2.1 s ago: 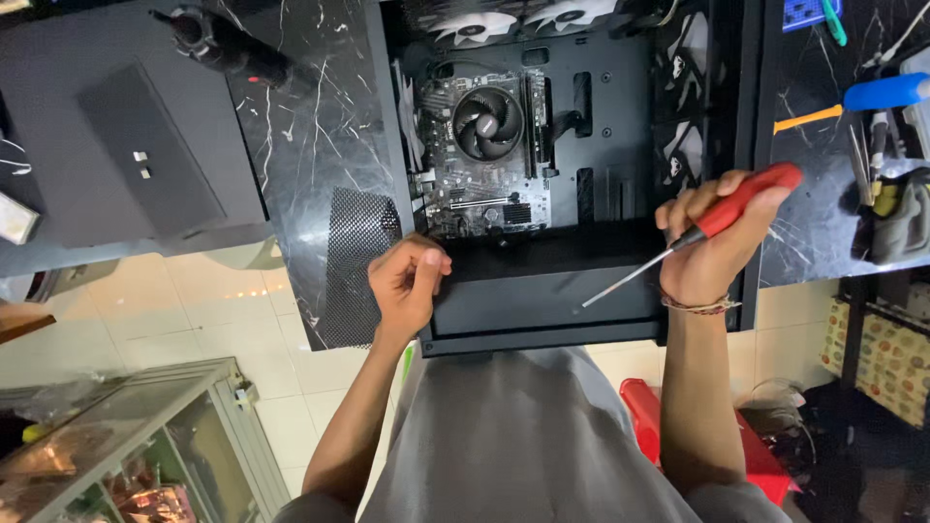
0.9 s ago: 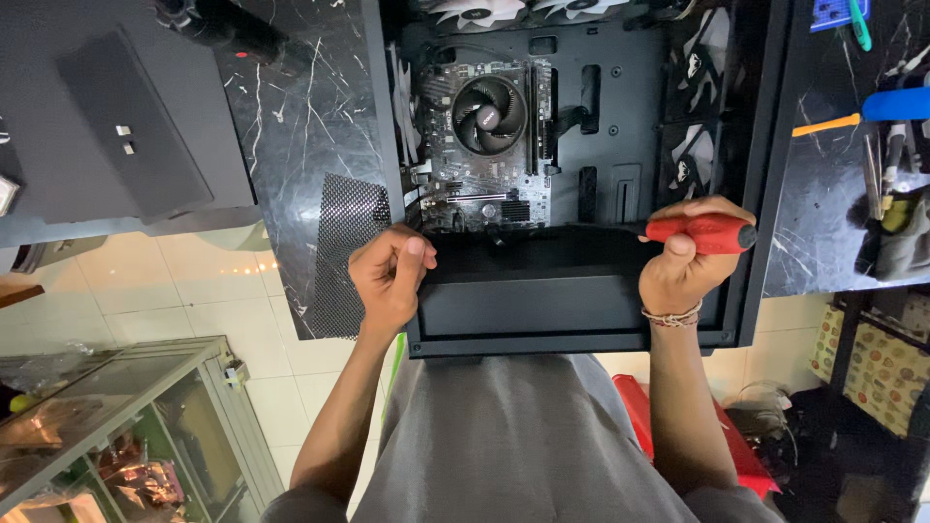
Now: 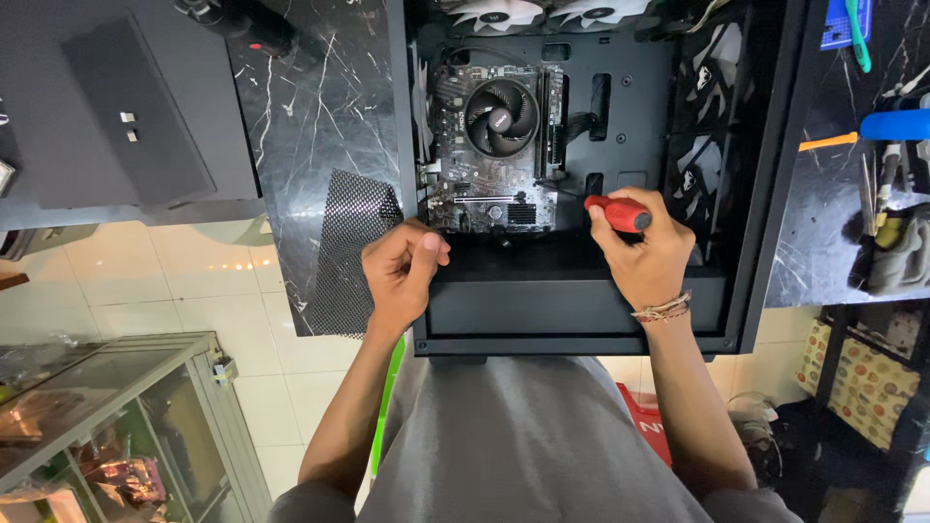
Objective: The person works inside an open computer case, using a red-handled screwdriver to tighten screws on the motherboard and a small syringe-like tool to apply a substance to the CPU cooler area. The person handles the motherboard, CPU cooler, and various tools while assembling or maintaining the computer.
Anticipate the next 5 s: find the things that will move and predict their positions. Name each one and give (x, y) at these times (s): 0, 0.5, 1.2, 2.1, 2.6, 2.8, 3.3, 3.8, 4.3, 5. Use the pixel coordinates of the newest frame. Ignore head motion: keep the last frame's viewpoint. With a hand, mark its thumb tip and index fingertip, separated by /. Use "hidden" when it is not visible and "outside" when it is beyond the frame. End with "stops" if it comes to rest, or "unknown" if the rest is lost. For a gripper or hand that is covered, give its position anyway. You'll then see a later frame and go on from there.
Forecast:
red-handled screwdriver: (602, 206) (600, 207) (543, 189) (540, 190) hidden hidden hidden hidden hidden hidden
right hand: (598, 205)/(614, 201) (593, 204)/(611, 198) (541, 196)/(573, 198) (547, 203)/(575, 202) (551, 205)/(577, 205) (547, 198)/(570, 206) (550, 192)/(580, 205) (547, 177)/(568, 192) (540, 192)/(561, 184) (546, 212)/(564, 205)

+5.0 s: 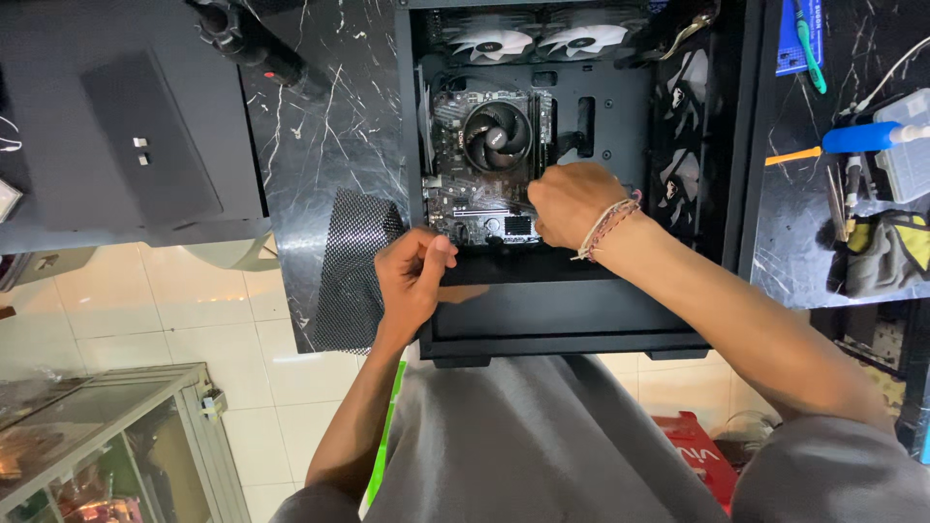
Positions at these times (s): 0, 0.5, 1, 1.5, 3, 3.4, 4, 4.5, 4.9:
right hand: (543, 220)/(560, 214) (532, 214)/(555, 217) (548, 215)/(549, 210) (519, 222)/(547, 209) (535, 223)/(546, 217) (539, 186)/(565, 204) (533, 221)/(547, 212) (543, 204)/(566, 202) (536, 217)/(552, 207)

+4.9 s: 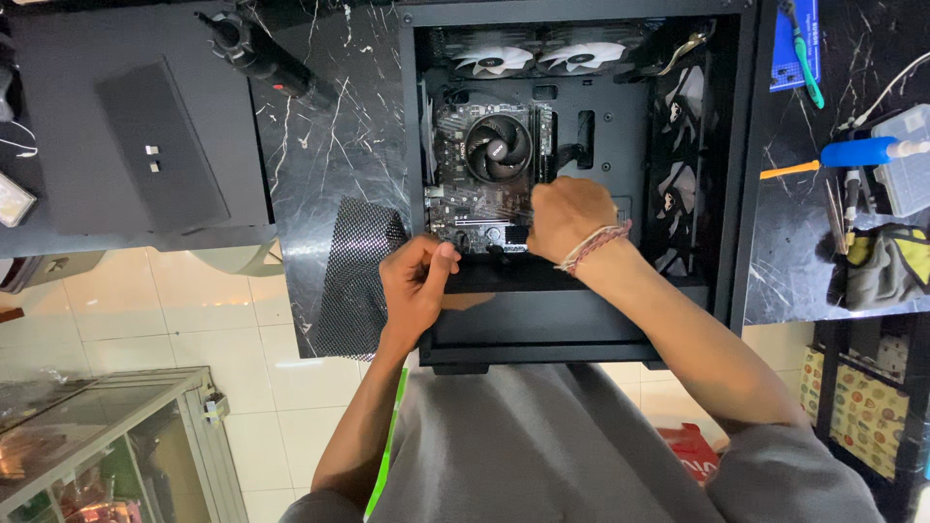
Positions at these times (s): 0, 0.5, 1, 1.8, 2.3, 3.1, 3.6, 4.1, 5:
red-handled screwdriver: hidden hidden hidden hidden hidden hidden (549, 207) (556, 191) (560, 185)
left hand: (447, 238)/(457, 264) (445, 239)/(458, 265) (444, 240)/(457, 266) (446, 239)/(457, 267) (447, 238)/(458, 266) (528, 215)/(543, 213) (555, 219)/(549, 200) (554, 215)/(555, 197) (574, 212)/(569, 174)
right hand: (535, 228)/(551, 218) (523, 244)/(530, 223) (541, 240)/(539, 233) (533, 239)/(543, 226) (536, 233)/(534, 224) (537, 191)/(527, 160) (542, 215)/(550, 199) (559, 211)/(564, 194) (568, 186)/(568, 164)

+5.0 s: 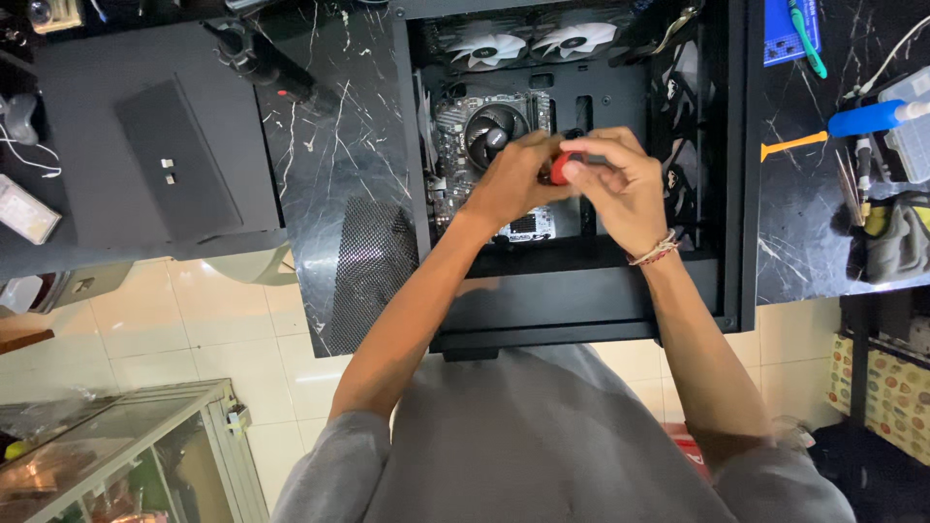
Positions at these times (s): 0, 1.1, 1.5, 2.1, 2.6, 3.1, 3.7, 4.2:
red-handled screwdriver: (561, 169) (566, 166) (605, 155) (661, 153) (694, 153) (717, 151) (681, 173) (681, 179)
left hand: (577, 196)/(570, 159) (556, 196)/(556, 181) (512, 175)/(523, 165) (522, 225)/(536, 184) (552, 219)/(560, 188) (503, 178)/(509, 179) (474, 208)/(476, 194) (465, 176)/(475, 204)
right hand: (567, 167)/(566, 145) (545, 175)/(549, 146) (610, 140)/(630, 122) (734, 111)/(732, 110) (798, 113)/(778, 112) (839, 111)/(814, 108) (777, 135)/(766, 131) (743, 156)/(755, 149)

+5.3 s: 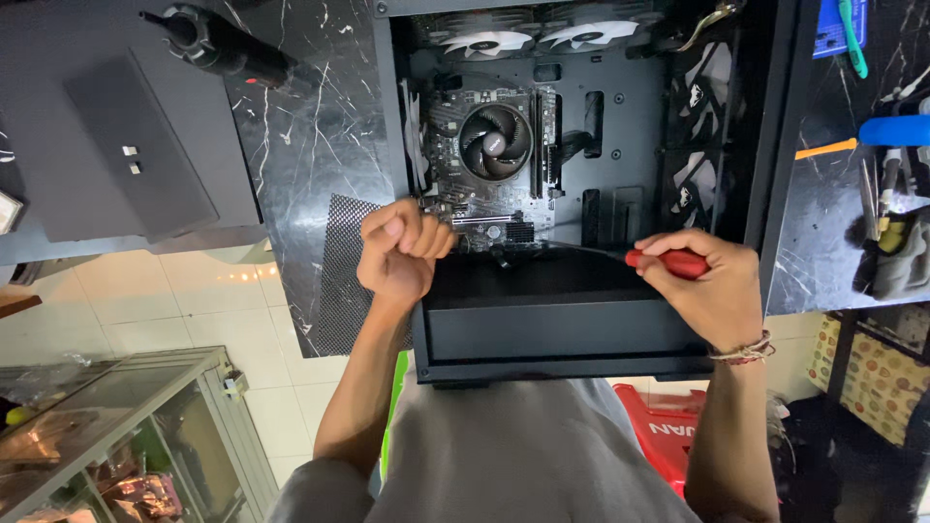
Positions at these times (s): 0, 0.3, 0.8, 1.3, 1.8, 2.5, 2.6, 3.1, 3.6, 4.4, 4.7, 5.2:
red-handled screwdriver: (639, 259) (623, 258) (609, 257) (605, 259) (551, 271) (543, 255) (537, 258) (538, 266) (542, 263) (550, 255) (527, 245) (543, 260)
left hand: (406, 221)/(406, 250) (405, 227)/(403, 258) (407, 222)/(402, 257) (409, 223)/(403, 254) (542, 208)/(527, 240) (534, 274)/(533, 266) (532, 270)/(530, 261) (518, 229)/(506, 198) (516, 236)/(510, 206) (515, 232)/(515, 213) (517, 232)/(515, 217) (514, 234)/(511, 221)
right hand: (643, 259)/(644, 254) (614, 261)/(621, 258) (605, 259)/(610, 258) (599, 259)/(605, 258) (551, 277)/(590, 289) (550, 250)/(576, 268) (545, 255)/(569, 272) (541, 272)/(566, 269) (545, 277)/(563, 290) (552, 265)/(562, 277) (539, 288)/(537, 266) (550, 275)/(565, 269)

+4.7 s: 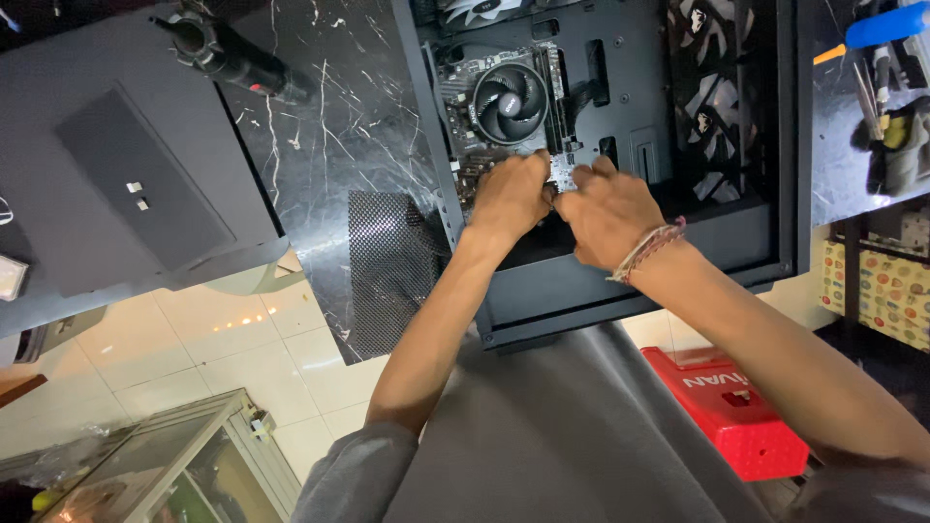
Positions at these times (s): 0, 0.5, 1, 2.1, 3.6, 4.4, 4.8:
red-handled screwdriver: (561, 203) (580, 214) (572, 210) (595, 209) (599, 219) (727, 243) (733, 249)
left hand: (547, 193)/(542, 180) (546, 196)/(539, 184) (546, 199)/(544, 181) (534, 189)/(530, 182) (552, 201)/(553, 200) stops
right hand: (583, 241)/(576, 220) (593, 225)/(605, 218) (582, 206)/(601, 193) (605, 229)/(599, 222) (592, 235)/(593, 213) (734, 256)/(753, 253) (740, 263)/(762, 260)

